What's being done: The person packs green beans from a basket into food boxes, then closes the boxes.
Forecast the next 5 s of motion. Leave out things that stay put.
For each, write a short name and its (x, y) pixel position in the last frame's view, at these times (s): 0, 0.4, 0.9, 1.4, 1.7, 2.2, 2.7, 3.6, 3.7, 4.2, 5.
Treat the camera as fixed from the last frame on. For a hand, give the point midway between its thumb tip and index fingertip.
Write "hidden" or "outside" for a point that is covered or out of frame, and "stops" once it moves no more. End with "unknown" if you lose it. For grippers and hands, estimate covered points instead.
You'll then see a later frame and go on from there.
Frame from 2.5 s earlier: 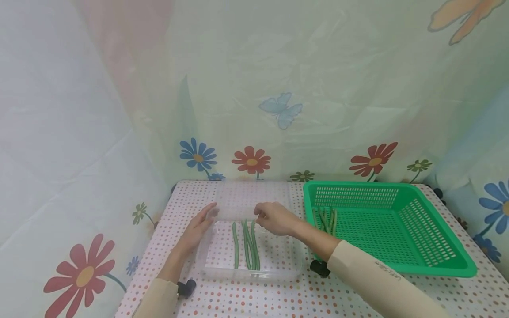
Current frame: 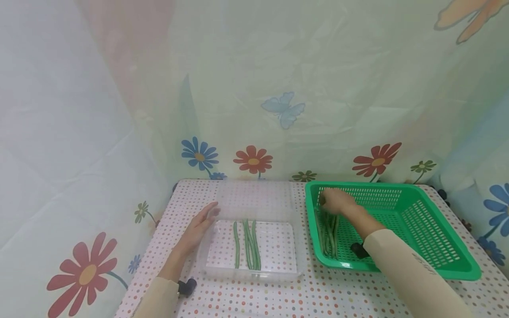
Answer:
green bean: hidden hidden hidden hidden (322, 224) (322, 220) (327, 215) (309, 209) (308, 209) (294, 215) (281, 233)
right hand: (331, 205) (331, 212) (334, 213) (331, 209) (329, 204) (326, 193) (328, 184) (309, 178) (307, 180) (295, 188) (280, 206)

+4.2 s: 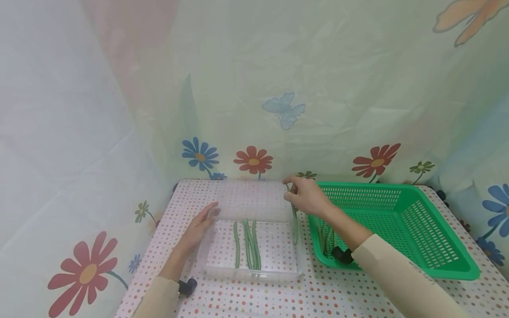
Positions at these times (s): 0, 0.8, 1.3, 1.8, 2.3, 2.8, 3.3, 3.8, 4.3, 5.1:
green bean: (294, 215) (281, 233) (271, 239) (262, 240) (263, 243) stops
right hand: (295, 188) (280, 206) (272, 211) (269, 212) (269, 224) (271, 224) (271, 226) (265, 219) (270, 202) (300, 185)

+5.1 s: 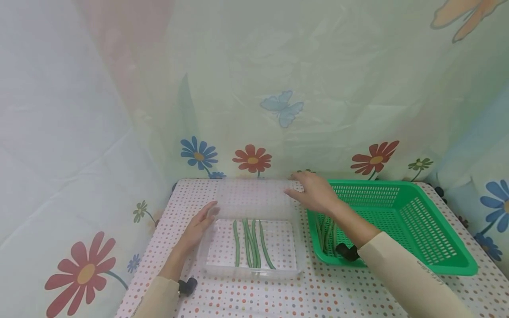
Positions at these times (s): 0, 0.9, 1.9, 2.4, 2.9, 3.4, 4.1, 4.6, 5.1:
green bean: hidden hidden (334, 233) (334, 232) (332, 227) (335, 207) (301, 196) (279, 214) (273, 225)
right hand: (299, 183) (333, 194) (338, 205) (343, 209) (341, 204) (334, 177) (310, 171) (291, 188) (282, 199)

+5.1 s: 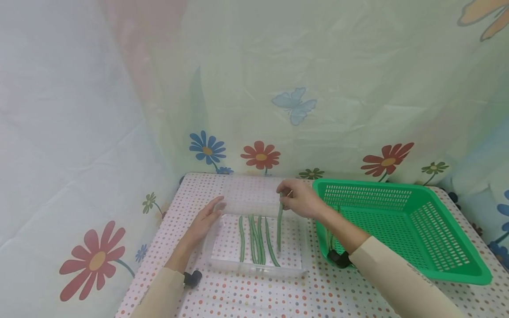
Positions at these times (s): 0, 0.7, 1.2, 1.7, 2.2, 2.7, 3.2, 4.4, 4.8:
green bean: (279, 223) (274, 236) (274, 240) stops
right hand: (290, 197) (284, 212) (283, 219) (282, 217) (281, 215) (286, 202) (307, 186) (326, 182) (332, 187)

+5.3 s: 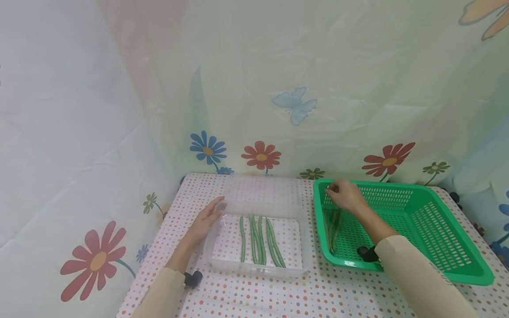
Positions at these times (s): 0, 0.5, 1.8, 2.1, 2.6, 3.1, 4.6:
green bean: (332, 231) (332, 231) (332, 231) (336, 230) (332, 221) (332, 210) (301, 199)
right hand: (338, 191) (338, 205) (341, 215) (341, 209) (338, 202) (338, 189) (308, 173)

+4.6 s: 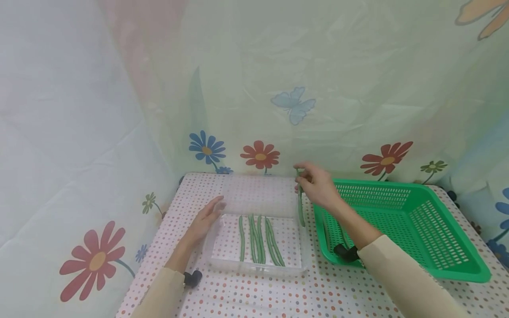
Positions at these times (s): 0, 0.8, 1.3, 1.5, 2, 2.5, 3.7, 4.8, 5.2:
green bean: (300, 198) (281, 221) (278, 233) (278, 238) (280, 242) stops
right hand: (307, 173) (288, 196) (285, 208) (285, 212) (285, 218) (287, 226) (286, 208) (327, 179) (333, 179)

